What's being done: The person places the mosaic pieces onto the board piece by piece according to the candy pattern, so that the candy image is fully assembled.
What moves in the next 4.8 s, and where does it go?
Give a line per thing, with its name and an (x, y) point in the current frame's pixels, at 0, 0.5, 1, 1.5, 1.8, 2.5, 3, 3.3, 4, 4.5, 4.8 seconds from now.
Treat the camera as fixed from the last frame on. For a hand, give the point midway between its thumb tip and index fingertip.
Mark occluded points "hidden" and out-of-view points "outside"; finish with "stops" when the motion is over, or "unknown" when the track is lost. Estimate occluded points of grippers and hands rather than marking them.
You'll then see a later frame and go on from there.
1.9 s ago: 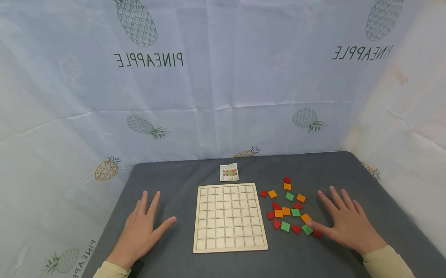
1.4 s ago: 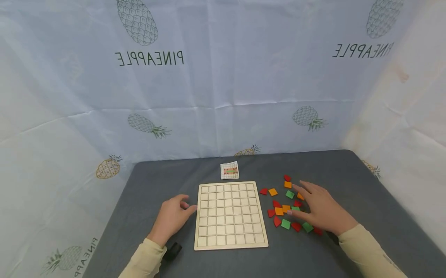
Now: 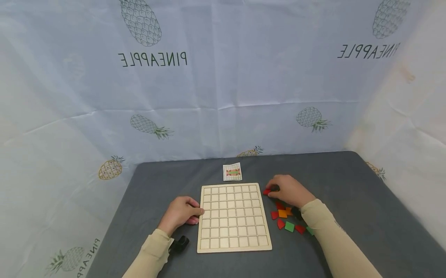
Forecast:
red quarter-circle tile: (268, 192) (258, 199) (258, 202) stops
orange square tile: (305, 197) (305, 197) (305, 197) (305, 197) (305, 197) (305, 197) (305, 197) (305, 197) (293, 196) (262, 206) (259, 209)
right hand: (268, 196) (260, 203) (259, 206) (257, 207) (257, 207) (262, 204) (303, 202) (309, 203) (294, 202) (264, 211) (260, 214)

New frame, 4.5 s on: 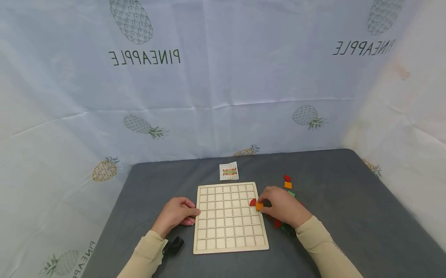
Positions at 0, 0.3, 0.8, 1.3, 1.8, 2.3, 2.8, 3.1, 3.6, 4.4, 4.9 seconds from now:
red quarter-circle tile: (299, 204) (299, 204) (299, 204) (299, 204) (299, 204) (299, 204) (299, 204) (299, 204) (298, 203) (285, 203) (257, 214)
right hand: (261, 211) (257, 214) (255, 215) (255, 214) (265, 209) (295, 215) (309, 219) (307, 214) (299, 208) (287, 209) (259, 220)

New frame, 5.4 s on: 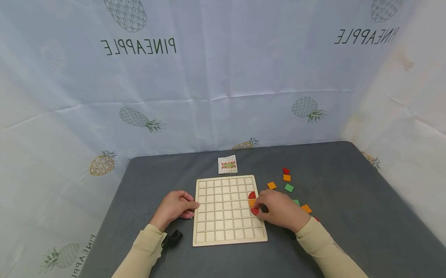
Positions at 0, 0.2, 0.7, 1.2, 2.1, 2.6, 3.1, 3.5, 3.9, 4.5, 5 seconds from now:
red quarter-circle tile: hidden hidden hidden hidden hidden (276, 197) (276, 193) (269, 190) (244, 192) stops
right hand: (258, 217) (258, 217) (258, 216) (258, 215) (273, 200) (275, 198) (276, 197) (268, 197) (243, 198) stops

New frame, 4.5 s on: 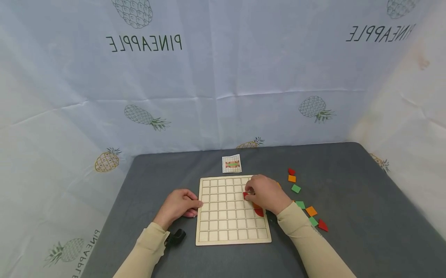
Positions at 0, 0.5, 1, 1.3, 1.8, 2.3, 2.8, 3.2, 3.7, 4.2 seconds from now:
green square tile: (295, 188) (295, 188) (295, 188) (295, 188) (295, 188) (287, 190) (258, 198) (249, 204) stops
right hand: (247, 199) (248, 200) (279, 191) (296, 192) (298, 195) (289, 195) (259, 203) (250, 208) stops

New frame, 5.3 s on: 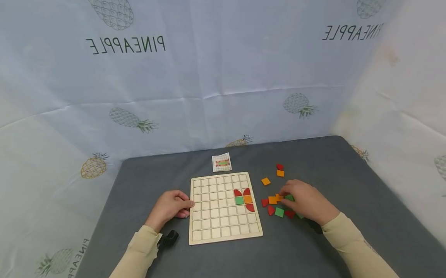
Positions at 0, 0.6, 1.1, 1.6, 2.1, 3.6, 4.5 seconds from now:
red quarter-circle tile: (265, 202) (265, 202) (265, 202) (265, 202) (265, 202) (240, 209) (239, 209)
right hand: (281, 204) (307, 211) (310, 218) (293, 210) (267, 205) (240, 214) (239, 213)

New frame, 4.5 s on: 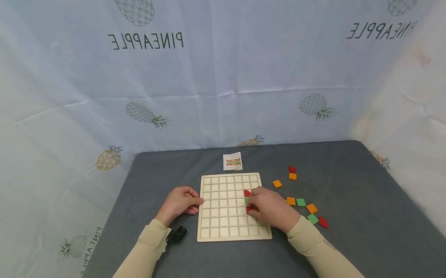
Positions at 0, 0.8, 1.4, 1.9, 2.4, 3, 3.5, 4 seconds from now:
green square tile: (313, 219) (313, 218) (313, 218) (299, 210) (250, 199) (241, 201) stops
right hand: (249, 214) (300, 216) (316, 227) (300, 217) (252, 204) (241, 206) (241, 206) (267, 202)

